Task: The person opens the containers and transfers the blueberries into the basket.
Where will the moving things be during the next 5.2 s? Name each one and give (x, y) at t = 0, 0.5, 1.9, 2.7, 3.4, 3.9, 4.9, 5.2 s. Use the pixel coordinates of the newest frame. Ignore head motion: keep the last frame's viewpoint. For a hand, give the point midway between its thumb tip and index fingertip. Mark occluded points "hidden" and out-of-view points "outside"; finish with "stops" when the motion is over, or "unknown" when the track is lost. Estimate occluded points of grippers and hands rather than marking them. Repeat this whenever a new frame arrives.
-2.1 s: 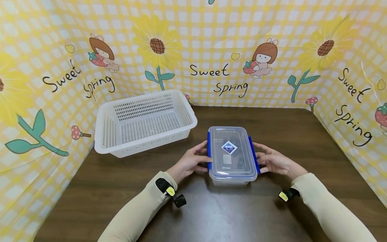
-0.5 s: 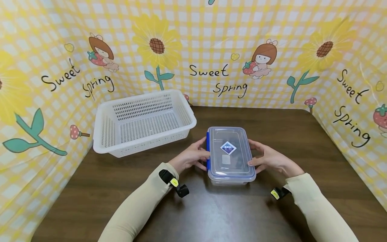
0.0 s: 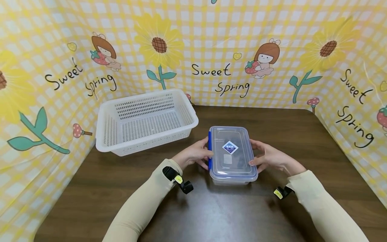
clear plastic lid with blue diamond label: (232, 151) (232, 151) (232, 151) (232, 151) (231, 153) (231, 153) (235, 149) (247, 146)
left hand: (207, 145) (208, 147) (200, 154) (200, 148) (204, 155) (204, 156) (207, 151) (218, 147)
right hand: (240, 151) (240, 151) (242, 152) (247, 151) (245, 157) (244, 158) (249, 153) (261, 152)

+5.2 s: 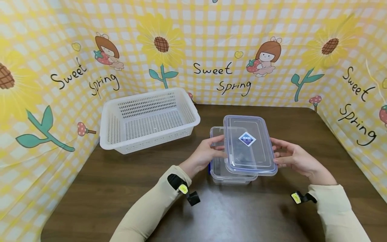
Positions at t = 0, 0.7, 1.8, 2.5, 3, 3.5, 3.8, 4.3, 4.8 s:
clear plastic lid with blue diamond label: (249, 144) (281, 149) (297, 177) (292, 179) stops
left hand: (220, 145) (251, 150) (277, 173) (272, 179) (268, 168) (238, 142) (229, 145) (236, 159) (242, 166)
right hand: (262, 150) (296, 154) unknown

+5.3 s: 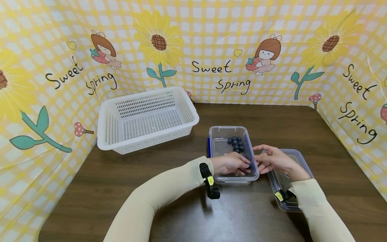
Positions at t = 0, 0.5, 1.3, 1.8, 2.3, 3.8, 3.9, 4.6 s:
blueberry: (250, 166) (242, 148) (191, 105) (157, 97) (147, 109) hidden hidden (160, 111)
left hand: (243, 165) (234, 147) (185, 105) (151, 96) (142, 107) (165, 101) (167, 101) (203, 111)

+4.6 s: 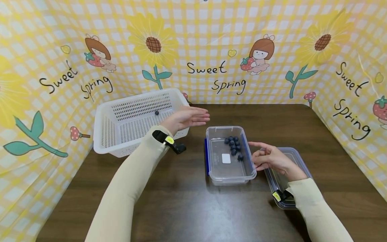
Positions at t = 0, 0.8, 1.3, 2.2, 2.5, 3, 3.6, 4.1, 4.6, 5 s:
blueberry: (241, 158) (241, 158) (241, 158) (242, 160) (242, 162) (240, 149) (220, 120) (187, 99) (155, 100) (140, 105)
left hand: (199, 112) (224, 141) (230, 152) (234, 159) (236, 160) (232, 149) (214, 120) (181, 100) (151, 100) (136, 104)

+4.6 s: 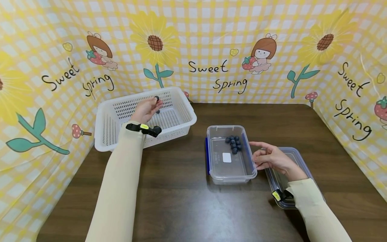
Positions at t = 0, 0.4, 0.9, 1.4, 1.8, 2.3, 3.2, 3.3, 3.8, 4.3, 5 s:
blueberry: (157, 98) (141, 104) (151, 116) stops
blueberry: (235, 151) (235, 151) (235, 151) (235, 151) (235, 151) (235, 151) (235, 151) (235, 151) (235, 151) (241, 153) (245, 156)
left hand: (152, 99) (137, 103) (134, 104) (142, 102) (162, 98) (188, 103) (223, 130) (225, 135) (228, 145) (232, 151) (238, 156)

